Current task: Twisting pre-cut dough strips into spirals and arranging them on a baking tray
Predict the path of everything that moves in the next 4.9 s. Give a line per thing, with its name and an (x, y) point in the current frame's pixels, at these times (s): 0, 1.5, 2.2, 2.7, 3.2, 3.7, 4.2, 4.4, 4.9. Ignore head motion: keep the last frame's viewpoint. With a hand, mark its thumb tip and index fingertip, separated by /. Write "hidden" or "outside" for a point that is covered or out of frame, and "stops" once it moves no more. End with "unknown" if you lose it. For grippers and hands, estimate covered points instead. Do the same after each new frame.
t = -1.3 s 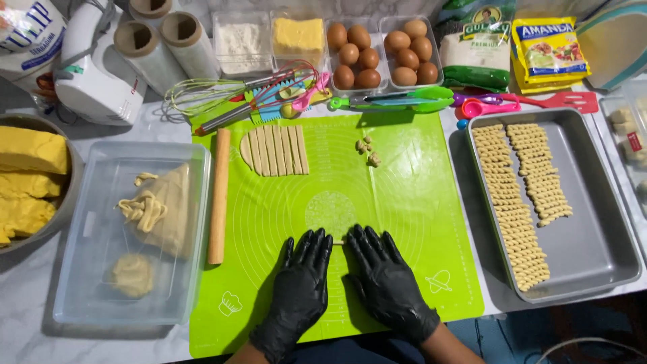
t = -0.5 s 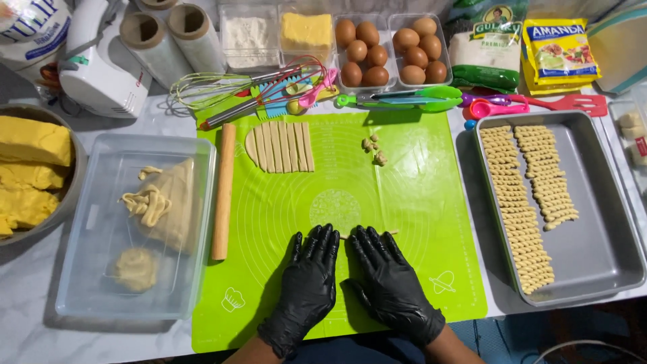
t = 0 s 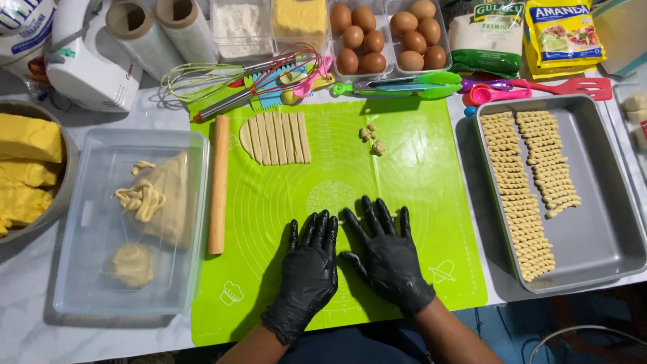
dough strip: (340, 221) (350, 218) (357, 220) (356, 213) (359, 212) (357, 215) (366, 208) (362, 207) (361, 216)
left hand: (333, 260)/(334, 219) (334, 246)/(332, 211) (331, 251)/(325, 217) (331, 233)/(318, 199) (338, 238)/(324, 202) (354, 248)/(316, 204) (370, 235)/(345, 189) (352, 230)/(322, 189) (310, 255)/(327, 223)
right hand: (340, 253)/(343, 210) (356, 250)/(367, 202) (377, 256)/(392, 208) (385, 236)/(396, 194) (384, 250)/(396, 204) (385, 252)/(396, 207) (386, 246)/(394, 204) (386, 254)/(398, 207) (418, 210)/(396, 191)

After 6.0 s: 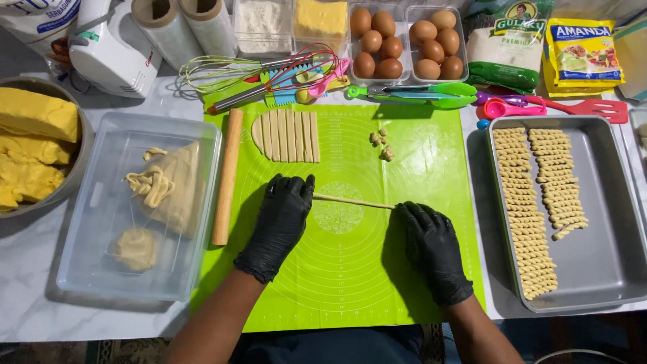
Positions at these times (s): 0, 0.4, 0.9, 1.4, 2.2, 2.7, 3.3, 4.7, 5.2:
dough strip: (353, 201) (356, 210) (355, 199) (356, 194) (352, 210) (353, 214) (350, 222) (380, 220) (374, 222)
left hand: (299, 204)/(312, 181) (296, 236)/(314, 217) (306, 227)/(314, 200) (306, 200)/(321, 179) (308, 233)/(315, 217) (296, 239)/(304, 215) (317, 229)/(321, 211) (373, 230)/(372, 220) (361, 232)/(360, 222)
right hand: (410, 237)/(402, 210) (412, 212)/(400, 198) (394, 228)/(399, 198) (402, 232)/(399, 201) (397, 218)/(389, 189) (405, 199)/(401, 193) (400, 218)/(385, 211) (397, 216)/(396, 207) (395, 231)/(395, 223)

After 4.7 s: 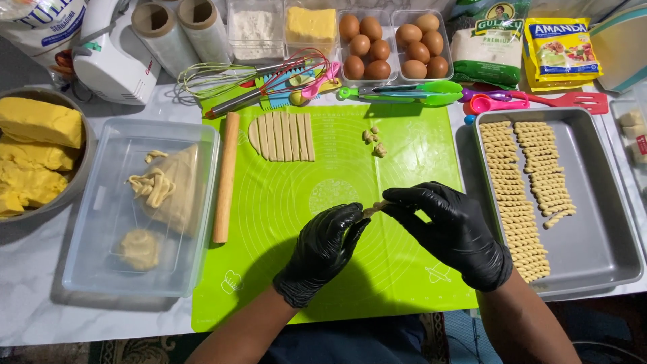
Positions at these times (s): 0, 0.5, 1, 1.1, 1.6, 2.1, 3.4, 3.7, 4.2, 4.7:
dough strip: (372, 209) (366, 212) (346, 210) (340, 206) (335, 202) (335, 200) hidden hidden hidden hidden
teal plastic dough scraper: (405, 94) (405, 94) (405, 94) (405, 94) (405, 94) (405, 94) (370, 194) (356, 188) (387, 127) (397, 90)
left hand: (366, 221)/(364, 210) (354, 222)/(353, 213) (326, 211)/(314, 223) (322, 205)/(311, 216) (317, 203)/(312, 203) (314, 206)/(311, 206) (347, 207)/(345, 209) (351, 203)/(345, 205) (349, 208)/(347, 207) (345, 202)/(342, 205)
right hand: (387, 204)/(385, 194) (387, 219)/(386, 211) (367, 211)/(364, 207) (359, 205)/(357, 202) (352, 200)/(351, 197) (351, 198)/(350, 193) (381, 201)/(381, 192) (365, 206)/(366, 186) (394, 140)/(399, 103) (416, 105)/(414, 82)

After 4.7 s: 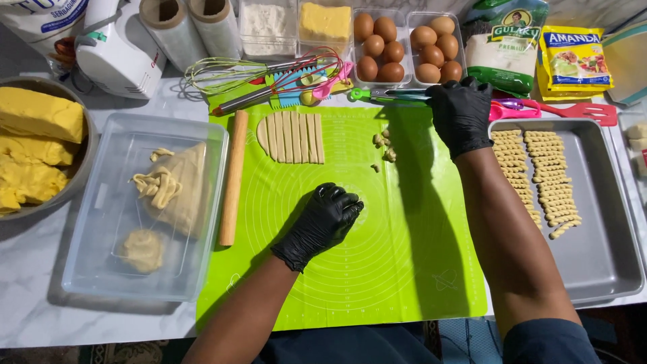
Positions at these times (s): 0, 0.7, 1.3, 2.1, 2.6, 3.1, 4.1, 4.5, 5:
dough strip: hidden (346, 214) (375, 214) (588, 244) (574, 233) (578, 231) (569, 239) stops
dough strip: (319, 139) (319, 139) (319, 139) (319, 139) (319, 139) (319, 139) (319, 139) (324, 146) (350, 208)
left hand: (358, 208)/(355, 211) (338, 228)/(334, 218) (359, 218)/(354, 218) (559, 248)/(555, 259) (532, 221)/(530, 235) (549, 223)/(547, 234) (298, 198)/(295, 191) (300, 197)/(295, 191) (342, 215)/(338, 200)
right hand: (432, 111)/(432, 88) (367, 204)/(361, 202) (394, 215)/(395, 208) (605, 248)/(609, 239) (588, 238)/(595, 233) (594, 237)/(594, 229) (323, 125)/(321, 116) (325, 126)/(328, 121) (372, 206)/(370, 192)

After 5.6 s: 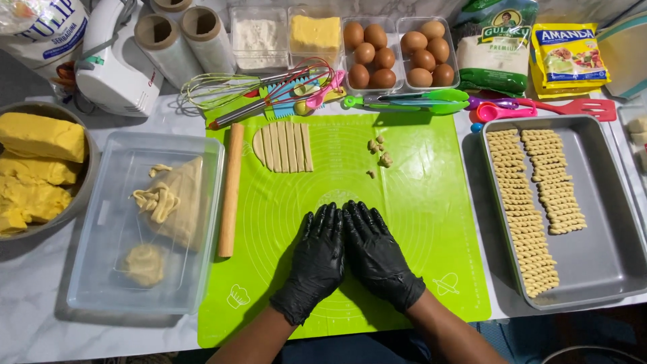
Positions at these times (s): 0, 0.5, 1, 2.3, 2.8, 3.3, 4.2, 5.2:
dough strip: (343, 223) (346, 232) (345, 223) (342, 227) (338, 236) (339, 233) (342, 231) (346, 228)
left hand: (345, 245)/(341, 212) (343, 265)/(342, 230) (354, 248)/(341, 209) (353, 266)/(334, 218) (355, 288)/(335, 234) (350, 266)/(329, 219) (343, 264)/(315, 218) (342, 260)/(309, 216)
right hand: (351, 245)/(342, 215) (354, 261)/(348, 229) (354, 243)/(348, 206) (357, 259)/(351, 222) (341, 273)/(339, 234) (350, 256)/(350, 218) (368, 255)/(369, 216) (377, 252)/(383, 211)

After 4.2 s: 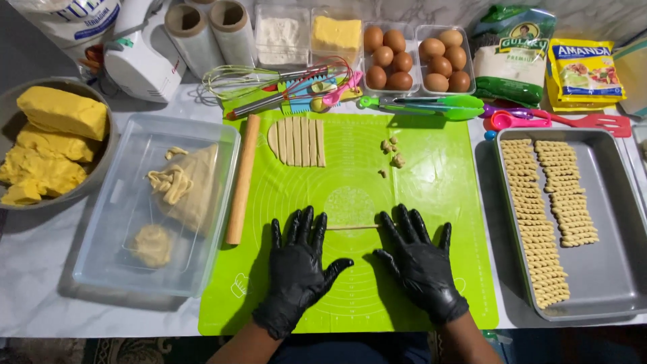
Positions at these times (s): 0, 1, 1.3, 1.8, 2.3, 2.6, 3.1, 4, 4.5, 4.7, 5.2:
dough strip: (352, 226) (356, 223) (360, 227) (361, 236) (364, 222) (364, 224) (362, 221) (364, 218) (360, 225) (363, 228) (358, 234)
left hand: (351, 261)/(325, 212) (350, 256)/(319, 210) (375, 270)/(357, 217) (367, 285)/(355, 233) (359, 254)/(345, 208) (354, 257)/(341, 211) (347, 244)/(334, 198) (343, 217)/(335, 186) (316, 225)/(310, 225) (329, 256)/(332, 226) (311, 225)/(330, 199)
right hand: (376, 254)/(380, 214) (386, 251)/(394, 210) (365, 251)/(367, 212) (371, 272)/(373, 232) (384, 243)/(385, 207) (386, 248)/(388, 208) (393, 260)/(402, 219) (389, 265)/(398, 226) (419, 255)/(410, 223) (386, 248)/(404, 210) (417, 279)/(400, 246)

